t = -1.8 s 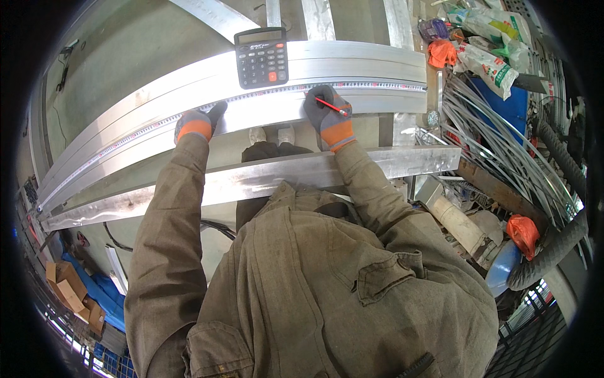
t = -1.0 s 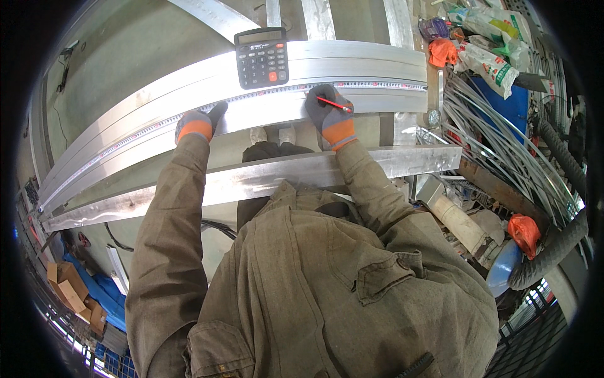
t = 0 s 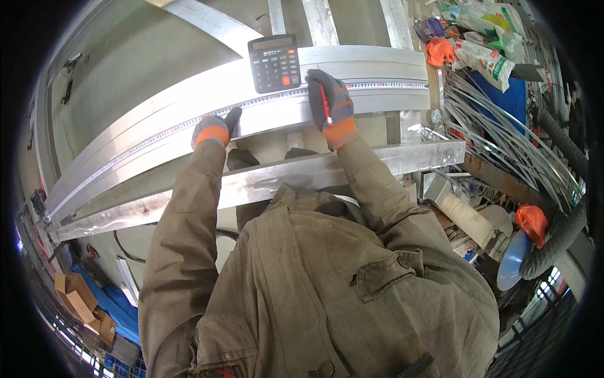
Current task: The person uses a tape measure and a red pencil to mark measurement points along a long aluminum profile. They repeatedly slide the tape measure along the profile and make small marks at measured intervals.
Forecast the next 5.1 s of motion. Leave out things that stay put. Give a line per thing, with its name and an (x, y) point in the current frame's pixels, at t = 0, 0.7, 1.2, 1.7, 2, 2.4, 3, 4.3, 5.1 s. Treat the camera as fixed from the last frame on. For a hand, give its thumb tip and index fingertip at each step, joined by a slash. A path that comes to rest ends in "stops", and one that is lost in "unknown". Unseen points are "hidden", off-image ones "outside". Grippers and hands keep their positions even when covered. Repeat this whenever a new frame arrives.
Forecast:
red pencil: (326, 104) (320, 122) (320, 118) (321, 115) (319, 114) (316, 113) (316, 113) (316, 111) (278, 141)
left hand: (241, 109)/(219, 128) (182, 129)/(168, 144) (183, 129)/(167, 148) (184, 130)/(169, 149) (184, 130)/(170, 151) (184, 131)/(168, 151) (184, 133)/(169, 152) (184, 132)/(170, 152) (191, 129)/(171, 143)
right hand: (314, 90)/(310, 78) (305, 111)/(310, 107) (300, 107)/(303, 105) (298, 104)/(302, 104) (295, 103)/(299, 102) (292, 104)/(296, 104) (293, 105)/(296, 103) (304, 91)/(299, 83) (263, 124)/(266, 114)

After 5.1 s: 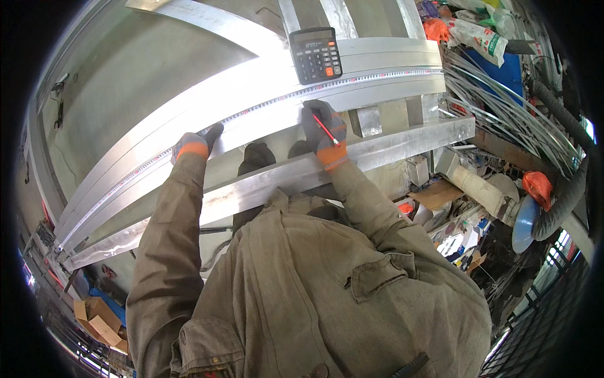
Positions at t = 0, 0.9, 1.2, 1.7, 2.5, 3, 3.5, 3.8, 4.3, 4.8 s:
red pencil: (325, 129) (334, 110) (330, 107) (328, 106) (329, 103) (351, 95) (334, 117) (311, 124) (308, 124) (306, 119)
left hand: (220, 126)/(197, 144) (217, 123)/(197, 146) (217, 124)/(196, 146) (217, 125)/(198, 149) (216, 125)/(197, 149) (215, 125)/(195, 147) (217, 124)/(197, 146) (190, 144)/(178, 162) (180, 147)/(165, 167) (180, 152)/(166, 169)
right hand: (308, 114)/(309, 104) (311, 100)/(312, 98) (307, 99)/(309, 98) (307, 101)/(308, 98) (308, 99)/(308, 98) (341, 80)/(339, 70) (316, 101)/(313, 93) (288, 111)/(289, 105) (283, 111)/(287, 110) (281, 110)/(286, 110)

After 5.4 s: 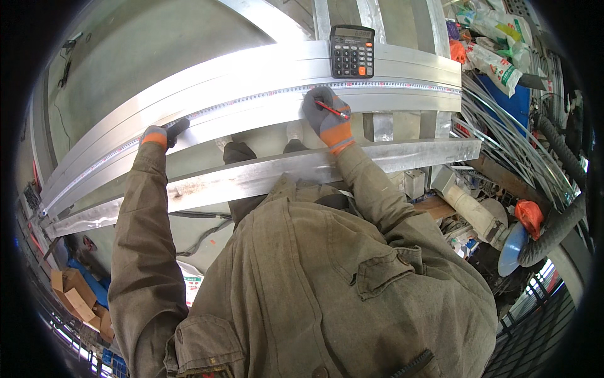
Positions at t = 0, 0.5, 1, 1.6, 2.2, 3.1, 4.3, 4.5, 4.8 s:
red pencil: (331, 110) (331, 108) (329, 107) (331, 104) (363, 107) (316, 120) (299, 117) stops
right hand: (308, 98)/(310, 97) (307, 98)/(308, 96) (306, 99)/(307, 95) (306, 99)/(308, 95) (351, 90)/(352, 79) (302, 107)/(304, 98) (276, 108)/(279, 106) stops

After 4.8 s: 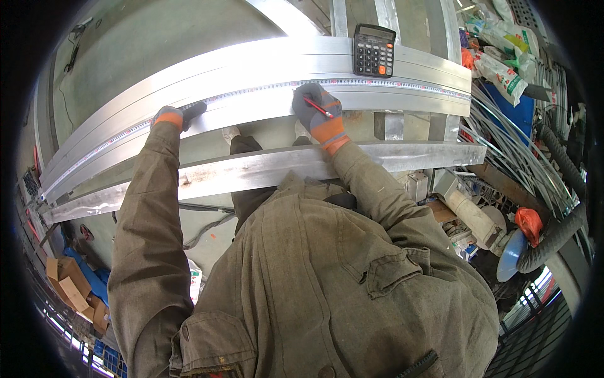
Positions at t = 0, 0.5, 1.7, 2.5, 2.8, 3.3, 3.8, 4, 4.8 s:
red pencil: (318, 108) (318, 107) (330, 114) (345, 120) (304, 116) (299, 114) (288, 111) (289, 110) (292, 107)
left hand: (197, 109)/(180, 122) (197, 110)/(180, 122) (199, 109)/(180, 123) (187, 119)/(181, 122) (189, 120)/(182, 121) (207, 109)/(186, 123) stops
right hand: (296, 97)/(299, 96) (296, 97)/(298, 95) (315, 94)/(314, 86) (330, 93)/(338, 77) (290, 103)/(295, 95) (280, 102)/(282, 100) (267, 104)/(270, 100) stops

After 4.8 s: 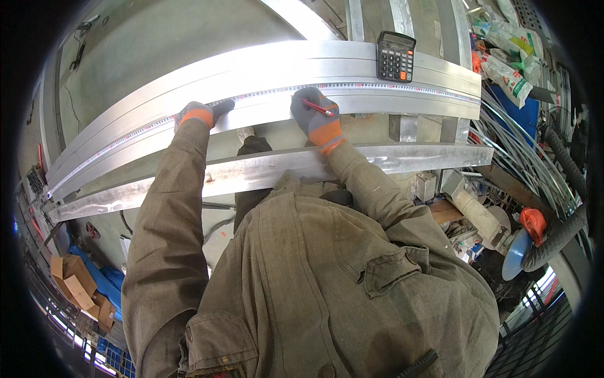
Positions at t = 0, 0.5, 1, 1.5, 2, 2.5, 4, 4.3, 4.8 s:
red pencil: (318, 108) (345, 111) (405, 96) (384, 102) (329, 126) (314, 121) (302, 111) (293, 110) (292, 111)
left hand: (230, 106)/(203, 121) (230, 107)/(201, 118) (210, 115)/(198, 121) (226, 109)/(204, 120) (184, 114)/(165, 135) (184, 111)/(167, 132) stops
right hand: (294, 101)/(297, 99) (329, 93)/(328, 87) (404, 88)/(409, 79) (380, 92)/(365, 78) (303, 111)/(304, 101) (291, 107)/(290, 99) (278, 99)/(281, 96) (271, 102)/(274, 98) (268, 103)/(270, 99)

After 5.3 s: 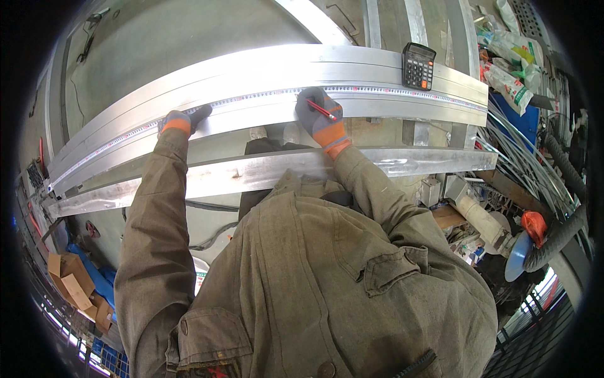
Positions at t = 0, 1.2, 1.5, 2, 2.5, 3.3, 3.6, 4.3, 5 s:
red pencil: (322, 111) (321, 110) (323, 109) (376, 111) (425, 97) (319, 117) (303, 116) (304, 118) (292, 114)
right hand: (299, 100)/(302, 97) (299, 101)/(300, 100) (300, 100)/(302, 100) (364, 94)/(369, 85) (423, 92)/(430, 88) (304, 102)/(308, 96) (288, 104)/(292, 99) (286, 102)/(288, 104) (274, 104)/(277, 104)

